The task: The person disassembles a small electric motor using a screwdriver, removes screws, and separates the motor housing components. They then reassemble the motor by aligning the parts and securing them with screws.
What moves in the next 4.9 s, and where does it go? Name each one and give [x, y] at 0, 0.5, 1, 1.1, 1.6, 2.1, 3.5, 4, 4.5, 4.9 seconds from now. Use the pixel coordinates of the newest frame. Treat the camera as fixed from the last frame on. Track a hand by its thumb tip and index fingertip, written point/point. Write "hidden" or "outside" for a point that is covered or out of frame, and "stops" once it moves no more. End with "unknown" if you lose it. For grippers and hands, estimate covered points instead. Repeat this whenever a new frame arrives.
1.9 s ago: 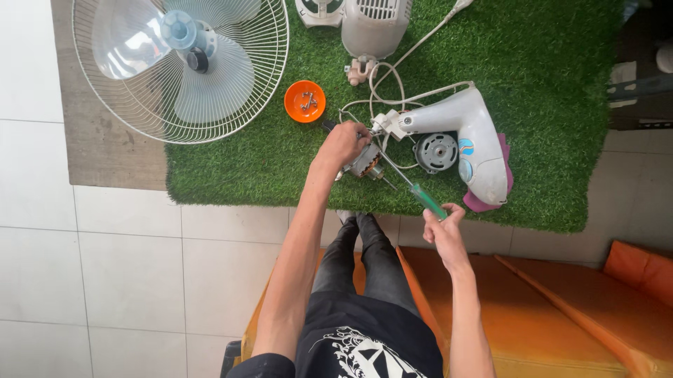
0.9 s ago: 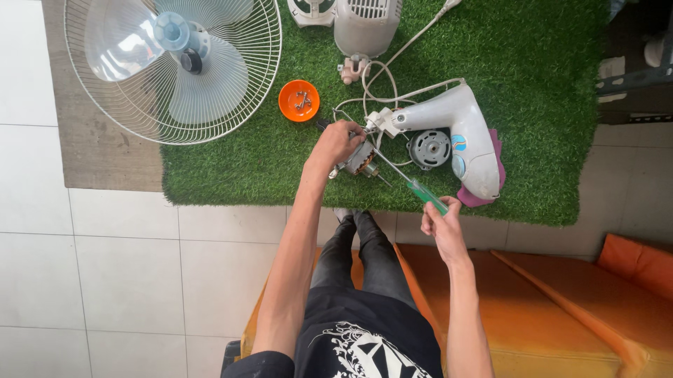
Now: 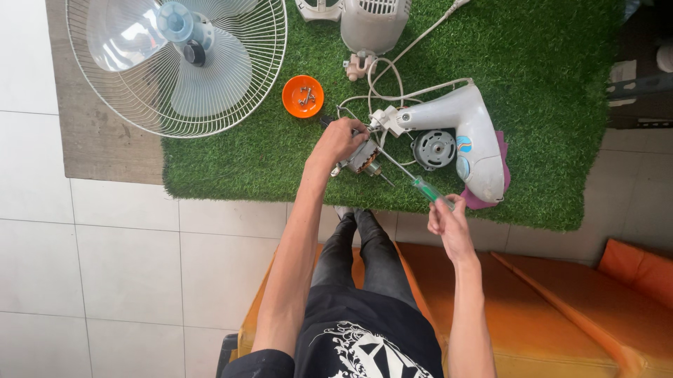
green-handled screwdriver: [416, 181] [418, 179] [418, 183] [417, 183] [417, 184] [422, 181] [416, 183] [414, 185] [432, 187] [465, 156]
left hand: [363, 138]/[364, 135] [362, 136]/[363, 133] [366, 140]/[366, 136] [366, 139]/[366, 135] [366, 140]/[365, 136] [365, 139]/[365, 136] [365, 138]/[364, 135] [364, 139]/[363, 137] [370, 149]/[356, 126] [377, 170]/[353, 139]
right hand: [445, 200]/[441, 201] [439, 198]/[446, 198] [439, 202]/[445, 204] [440, 199]/[439, 206] [434, 202]/[439, 201] [440, 199]/[447, 199] [442, 196]/[439, 206] [442, 192]/[431, 209] [458, 204]/[445, 210] [467, 186]/[463, 192]

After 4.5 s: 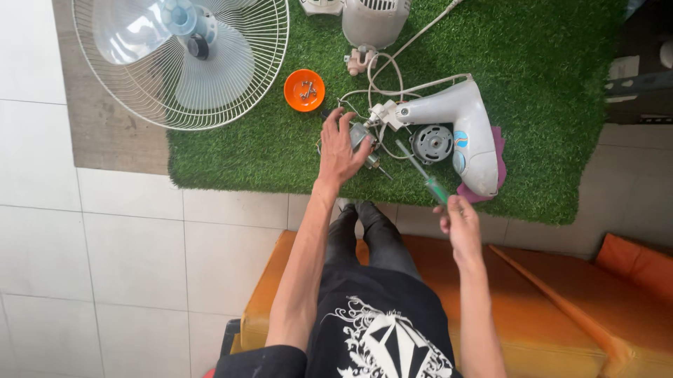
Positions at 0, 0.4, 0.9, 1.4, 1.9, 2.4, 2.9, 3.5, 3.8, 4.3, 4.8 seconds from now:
green-handled screwdriver: [429, 180] [462, 149] [465, 156] [420, 138] [410, 124] [414, 128] [420, 133] stops
small electric motor: [360, 144] [363, 148] [368, 156] [371, 157] [369, 149] [369, 148] [378, 154] stops
left hand: [367, 142]/[354, 119] [375, 162]/[350, 132] [355, 150]/[353, 143] [353, 150]/[359, 146] [358, 145]/[354, 136] [357, 144]/[350, 136] [321, 95]/[312, 91] [307, 94]/[304, 90] [306, 101]/[303, 99] [311, 98]/[305, 92] [305, 102]/[301, 94]
right hand: [454, 197]/[441, 203] [463, 179]/[460, 185] [458, 181]/[470, 179] [412, 168]/[408, 164] [390, 156]/[394, 159] [389, 157]/[392, 156] [400, 162]/[402, 154] stops

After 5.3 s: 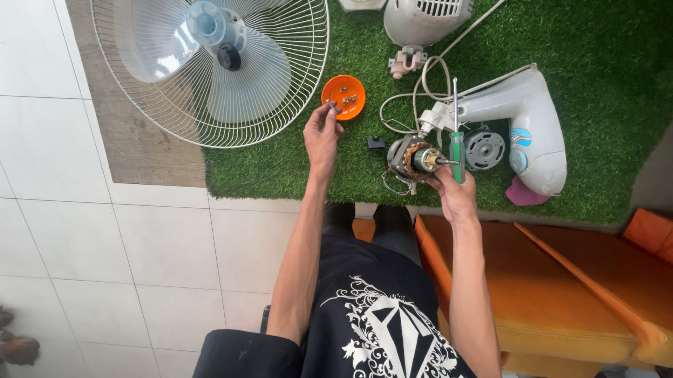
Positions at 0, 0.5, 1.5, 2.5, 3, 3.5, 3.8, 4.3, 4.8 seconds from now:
green-handled screwdriver: [456, 133] [452, 132] [441, 127] [447, 69] [446, 104] [432, 107] [424, 91] [411, 86] [424, 93]
small electric motor: [413, 159] [408, 160] [449, 147] [474, 156] [485, 161] [463, 159] [430, 145] [409, 137] [410, 136]
small metal screw: [331, 105] [341, 119] [416, 119] [426, 121] [424, 120] [412, 113] [385, 97] [378, 91] [374, 139]
white plastic fan base: [530, 111] [530, 111] [530, 111] [529, 113] [534, 113] [530, 115] [518, 125] [519, 132] [526, 124]
left hand: [333, 111]/[334, 102] [337, 125]/[343, 118] [416, 125]/[414, 114] [425, 126]/[422, 117] [422, 122]/[422, 116] [409, 118]/[410, 112] [383, 101]/[385, 97] [374, 95]/[377, 90] [374, 147]/[371, 139]
right hand: [438, 167]/[437, 158] [436, 165]/[434, 156] [429, 159]/[435, 156] [443, 108]/[447, 104] [447, 138]/[458, 134] [433, 140]/[452, 136] [412, 131]/[423, 131] [403, 127]/[416, 128] [429, 127]/[425, 133]

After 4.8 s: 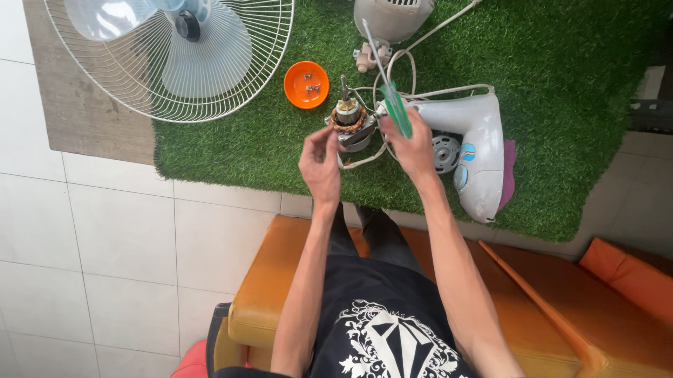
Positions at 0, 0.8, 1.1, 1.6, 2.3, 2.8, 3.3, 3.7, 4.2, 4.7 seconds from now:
green-handled screwdriver: [387, 86] [421, 127] [423, 109] [414, 74] [419, 83] [421, 88] [418, 88] [425, 102] [428, 105] [418, 96]
small electric motor: [351, 124] [351, 124] [351, 124] [344, 66] [347, 50] [351, 55] [353, 57] [354, 70] [362, 97] [359, 123]
small metal screw: [334, 129] [377, 157] [380, 138] [374, 98] [376, 99] [375, 100] [373, 104] [376, 109] hidden hidden
left hand: [334, 137]/[331, 129] [374, 158]/[372, 150] [375, 145]/[374, 135] [361, 93]/[367, 67] [374, 95]/[374, 76] [367, 88]/[372, 76] [368, 90]/[376, 82] [370, 108]/[376, 93] [378, 128]/[384, 99] [380, 136]/[377, 114]
right hand: [389, 120]/[386, 128] [383, 160]/[395, 165] [384, 143]/[397, 148] [378, 102]/[389, 115] [379, 103]/[392, 116] [377, 108]/[389, 118] [376, 110]/[386, 122] [380, 118]/[390, 127] [388, 139]/[397, 139] [391, 123]/[390, 130]

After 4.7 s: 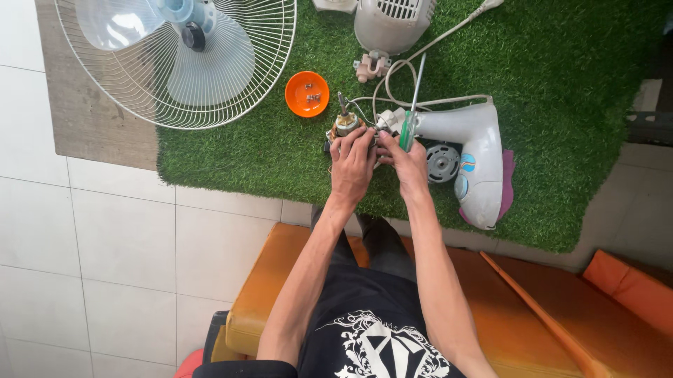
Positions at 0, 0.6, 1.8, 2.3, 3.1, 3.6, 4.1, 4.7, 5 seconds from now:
green-handled screwdriver: [412, 110] [402, 104] [400, 102] [422, 109] [420, 119] [422, 124] [427, 184] [417, 180] [417, 176]
small electric motor: [350, 138] [350, 139] [355, 140] [363, 129] stops
left hand: [375, 148]/[372, 127] [367, 156]/[364, 130] [341, 142]/[363, 135] [361, 145]/[361, 132] [353, 143]/[355, 137] stops
right hand: [386, 136]/[385, 142] [374, 129]/[383, 139] [375, 132]/[383, 139] [392, 142]/[390, 142] [386, 143]/[394, 151] [395, 148]/[401, 164] [436, 209]/[447, 190] [429, 202]/[439, 186] [430, 194]/[442, 181]

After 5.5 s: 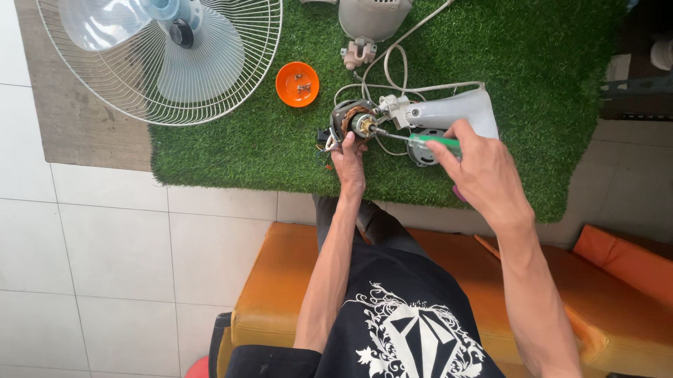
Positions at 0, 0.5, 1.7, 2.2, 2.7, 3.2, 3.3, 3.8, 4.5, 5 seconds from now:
green-handled screwdriver: [415, 140] [421, 145] [417, 151] [416, 148] [416, 146] [415, 144] [415, 143] [425, 146] [424, 151] [420, 135]
right hand: [431, 145]/[451, 140] [437, 144]/[456, 148] [433, 155]/[453, 166] [432, 158]/[453, 156] [431, 163]/[449, 150] [435, 150]/[462, 142] [433, 153]/[456, 147] [448, 151]/[473, 152] [456, 152]/[454, 172] [421, 167]/[413, 155]

